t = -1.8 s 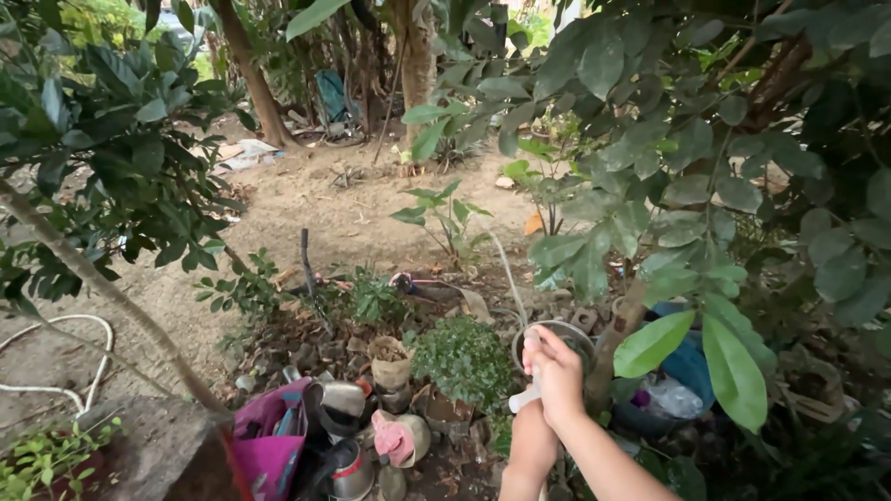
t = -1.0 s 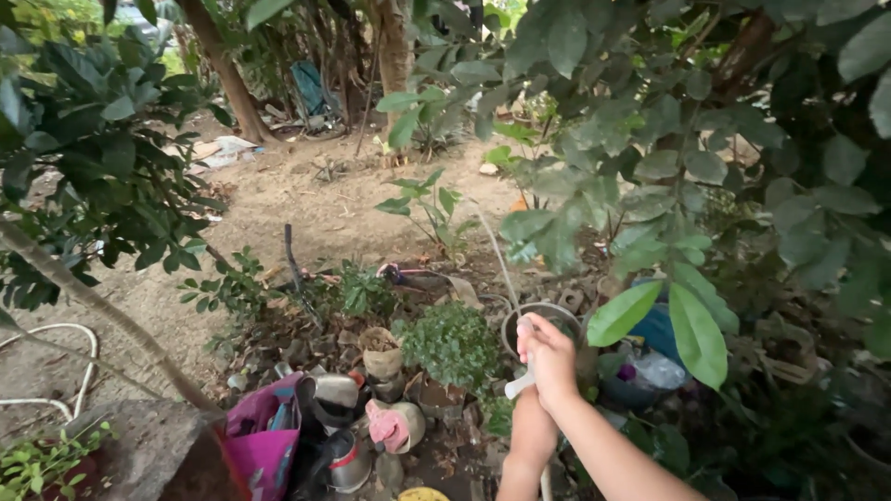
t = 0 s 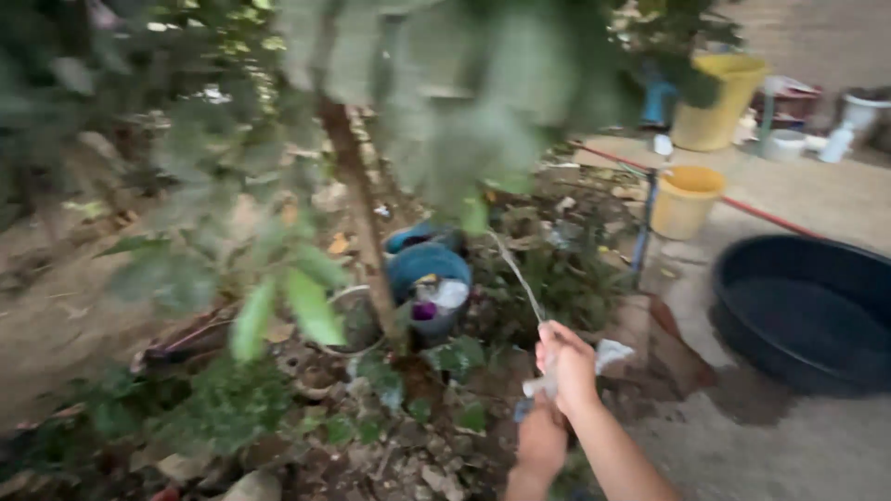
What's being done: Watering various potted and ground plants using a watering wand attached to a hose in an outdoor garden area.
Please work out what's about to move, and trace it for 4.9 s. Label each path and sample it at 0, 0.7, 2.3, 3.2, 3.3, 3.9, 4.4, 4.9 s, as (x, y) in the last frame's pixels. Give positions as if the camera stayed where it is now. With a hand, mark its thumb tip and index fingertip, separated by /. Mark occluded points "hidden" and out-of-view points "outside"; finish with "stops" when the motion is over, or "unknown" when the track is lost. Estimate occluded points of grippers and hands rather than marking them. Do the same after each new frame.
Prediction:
white hose with watering wand: (544, 380) (671, 338) (715, 270) (722, 281) (722, 282) (722, 252) (711, 211) (705, 240)
left hand: (563, 408)/(555, 387) (664, 370)/(637, 354) (714, 286)/(704, 305) (727, 294)/(741, 319) (726, 295)/(742, 318) (729, 255)/(733, 280) (718, 214)/(717, 234) (705, 275)/(693, 289)
right hand: (542, 332)/(541, 324) (683, 300)/(684, 295) (706, 240)/(709, 242) (704, 257)/(708, 256) (703, 259)/(707, 257) (705, 233)/(708, 235) (695, 189)/(698, 189) (690, 199)/(686, 198)

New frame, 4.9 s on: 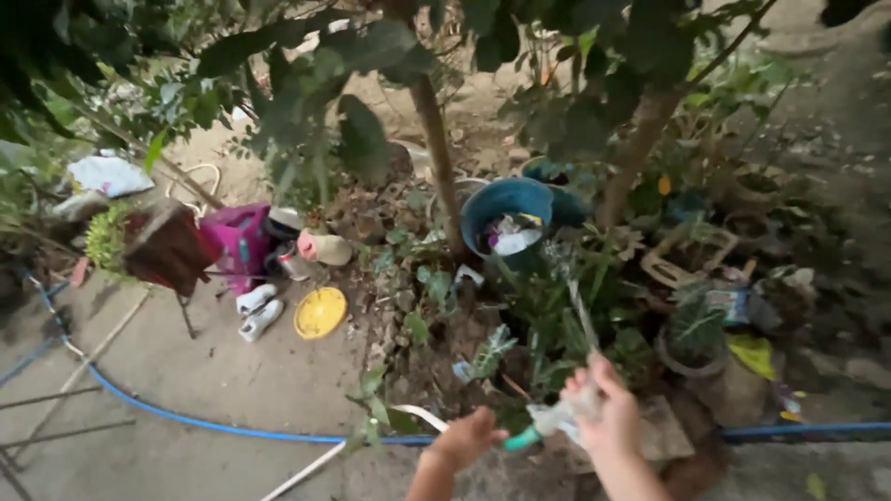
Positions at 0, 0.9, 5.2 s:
white hose with watering wand: (560, 415) (501, 413) outside
left hand: (514, 434)/(502, 430) (430, 429)/(416, 437) outside
right hand: (596, 363)/(596, 358) (551, 377)/(551, 378) outside

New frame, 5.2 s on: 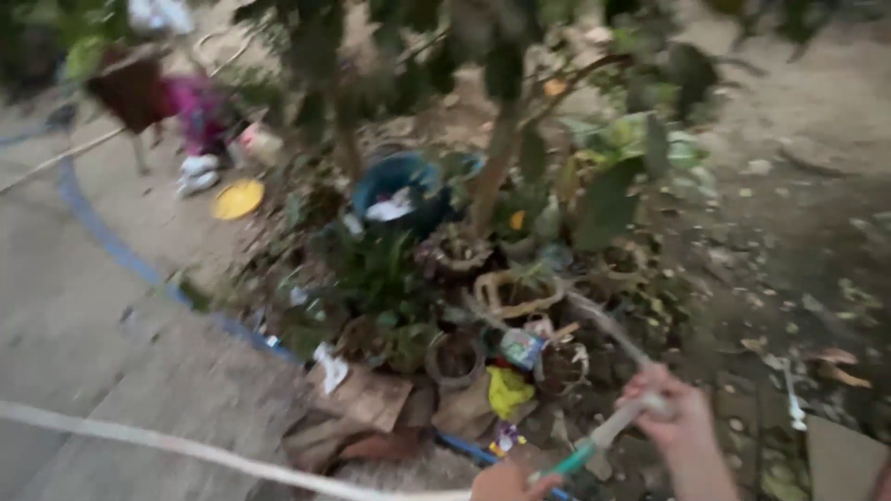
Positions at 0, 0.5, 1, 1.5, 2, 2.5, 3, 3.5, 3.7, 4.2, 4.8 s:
white hose with watering wand: (618, 423) (548, 444) (651, 477) outside (802, 495) (796, 477) (791, 486) (808, 486) (810, 482) (838, 460) (800, 466)
right hand: (665, 383)/(657, 378) (565, 397)/(561, 388) (657, 422)/(644, 402) outside (817, 422)/(799, 419) (834, 422)/(808, 412) (818, 432)/(788, 402) (832, 421)/(823, 419) (837, 421)/(836, 420) (868, 387)/(866, 398) (809, 393)/(800, 394)

